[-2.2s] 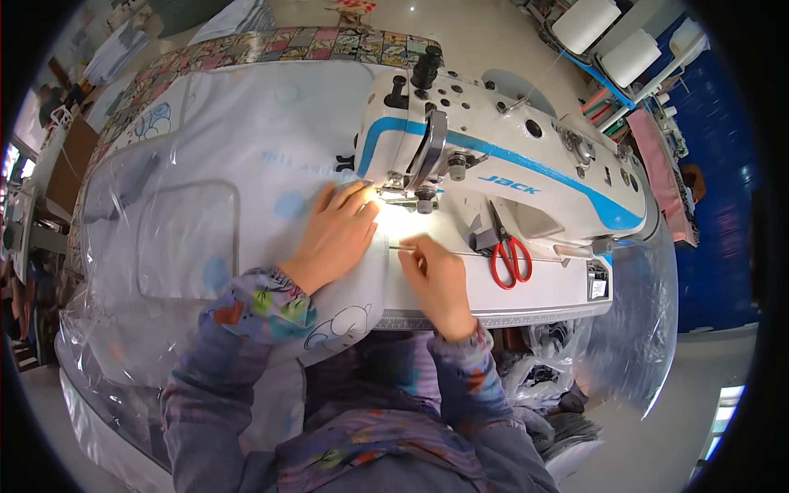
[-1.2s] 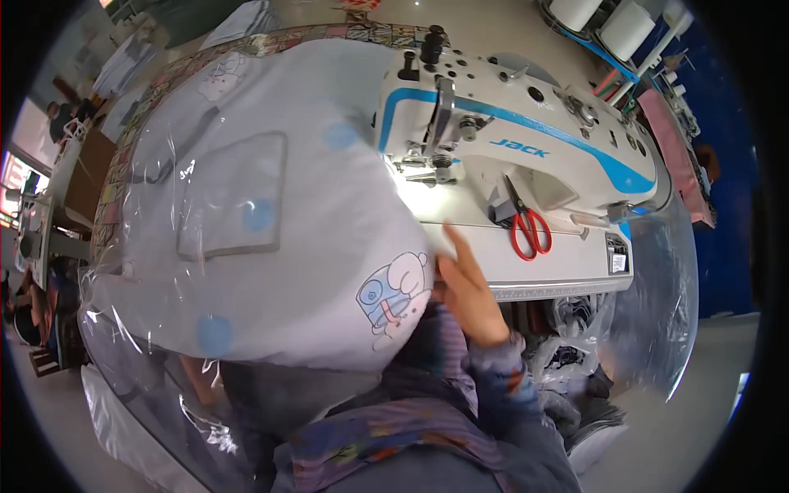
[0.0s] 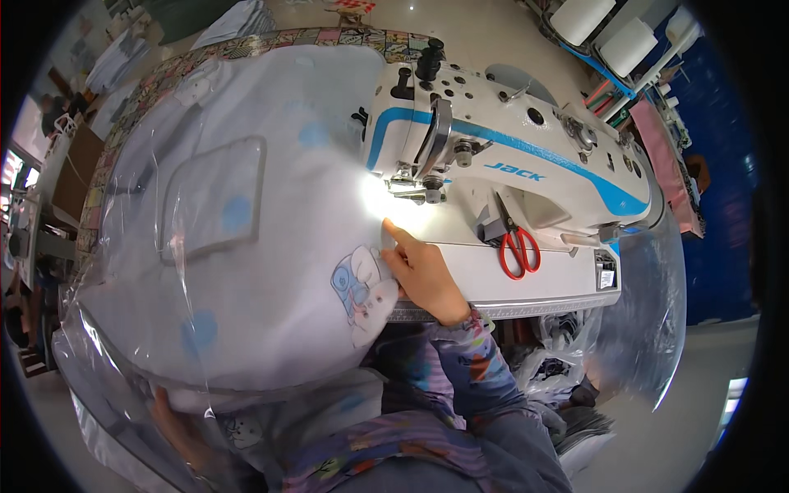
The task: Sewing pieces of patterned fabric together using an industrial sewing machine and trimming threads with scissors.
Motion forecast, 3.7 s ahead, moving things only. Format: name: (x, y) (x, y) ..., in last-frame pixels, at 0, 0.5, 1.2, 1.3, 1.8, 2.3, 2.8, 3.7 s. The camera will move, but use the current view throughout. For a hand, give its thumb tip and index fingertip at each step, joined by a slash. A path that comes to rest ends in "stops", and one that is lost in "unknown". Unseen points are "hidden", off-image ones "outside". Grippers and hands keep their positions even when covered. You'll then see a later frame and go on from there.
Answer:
large patterned fabric cover with clear plastic: (240, 246) (248, 257) (251, 256) (250, 249) (256, 226) (257, 205) (254, 213) (236, 197)
left hand: (157, 392)/(164, 382) (169, 368)/(180, 353) (191, 373)/(160, 349) (190, 368)/(166, 345) (154, 305)/(177, 335) (155, 244)/(159, 260) (187, 321)/(169, 301) (368, 239)/(370, 207)
right hand: (386, 254)/(386, 224) (385, 248)/(388, 215) (382, 265)/(389, 230) (384, 275)/(392, 238) (403, 263)/(392, 241) (413, 232)/(392, 211) (406, 228)/(391, 213) (402, 221)/(393, 205)

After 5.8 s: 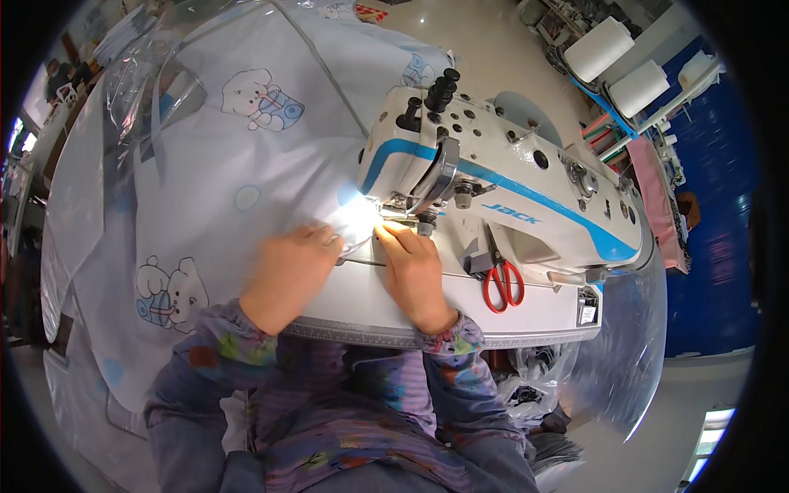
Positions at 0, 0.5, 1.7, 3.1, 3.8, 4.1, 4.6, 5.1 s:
large patterned fabric cover with clear plastic: (222, 179) (215, 182) (250, 218) (271, 273) (203, 153) stops
gray-trimmed fabric panel with puppy print: hidden hidden hidden (554, 482) (263, 329) (240, 313) stops
left hand: (324, 257)/(331, 244) (360, 259)/(353, 255) (264, 200)/(266, 184) (230, 255)/(230, 228) (150, 274)/(147, 260) (286, 265)/(304, 234) (372, 266)/(369, 234) (373, 258)/(367, 226)
right hand: (391, 255)/(379, 229) (275, 368)/(266, 346) (336, 382)/(325, 373) outside (370, 329)/(381, 294) (343, 301)/(354, 261) (393, 254)/(387, 237) (390, 250)/(384, 233)

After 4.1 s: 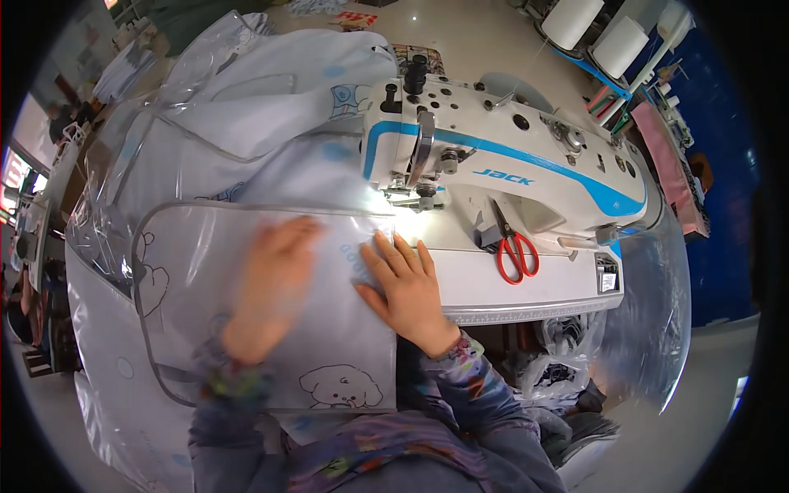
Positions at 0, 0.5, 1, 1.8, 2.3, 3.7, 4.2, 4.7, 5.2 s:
large patterned fabric cover with clear plastic: (216, 160) (216, 160) (216, 160) (216, 160) (216, 160) (216, 160) (216, 160) (223, 150) (228, 141)
gray-trimmed fabric panel with puppy print: (265, 308) (264, 305) (265, 303) (253, 282) (259, 275) (260, 277) (264, 289) (265, 286) (281, 277)
gray strap: hidden hidden hidden hidden (571, 334) (297, 184) (294, 210) (294, 205) (312, 195)
left hand: (305, 258)/(319, 227) (387, 252)/(381, 222) (387, 245)/(378, 215) (365, 219)/(356, 192) (361, 218)/(350, 194) (373, 238)/(379, 220) (379, 237)/(388, 214) (378, 229)/(386, 207) (291, 259)/(289, 240)
right hand: (363, 288)/(369, 249) (406, 239)/(398, 223) (403, 236)/(395, 220) (435, 329)/(442, 323) (565, 330)/(567, 336) (410, 232)/(416, 222) (401, 228)/(403, 228) (398, 230)/(405, 236) (417, 292)/(393, 260)

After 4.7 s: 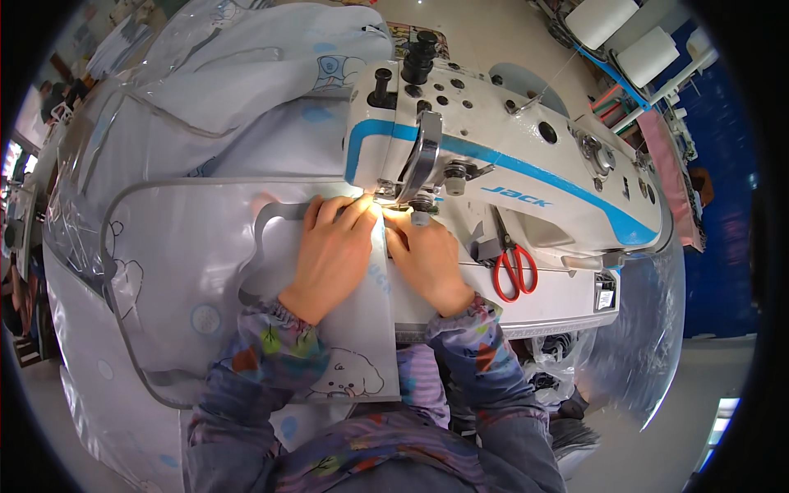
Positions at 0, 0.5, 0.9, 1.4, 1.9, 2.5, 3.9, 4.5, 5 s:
large patterned fabric cover with clear plastic: (191, 142) (197, 130) (188, 109) (186, 115) (192, 101) (189, 82) (164, 59) (200, 294) (149, 235)
gray-trimmed fabric panel with puppy print: (240, 290) (256, 282) (247, 272) (251, 269) (243, 255) (241, 235) (235, 205) (231, 154) (248, 127)
gray strap: (265, 212) (279, 211) (279, 211) (279, 211) (279, 211) (279, 211) (279, 211) (279, 211) (355, 91)
left hand: (365, 231)/(375, 206) (266, 264)/(264, 243) (94, 306)/(85, 300) (127, 301)/(127, 292) (178, 341)/(176, 333) (75, 202)/(65, 192) (147, 300)/(152, 309) (140, 231)/(139, 233) (346, 92)/(364, 69)
right hand: (387, 232)/(394, 238) (404, 303)/(379, 268) (379, 301)/(365, 276) (381, 302)/(372, 278) (370, 316)/(356, 284) (377, 289)/(364, 256) (372, 320)/(351, 285) (360, 280)/(351, 248) (357, 268)/(349, 228)

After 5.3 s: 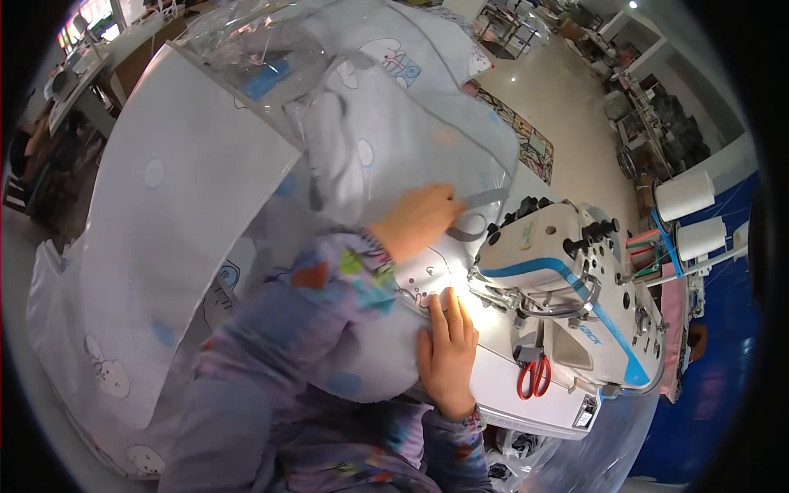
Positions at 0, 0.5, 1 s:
gray strap: (475, 210) (474, 203) (467, 242)
left hand: (449, 226)/(451, 217) (441, 238)/(450, 227) (434, 298)/(431, 291)
right hand: (423, 334)/(435, 298) (430, 296)/(435, 273) (439, 310)/(443, 307)

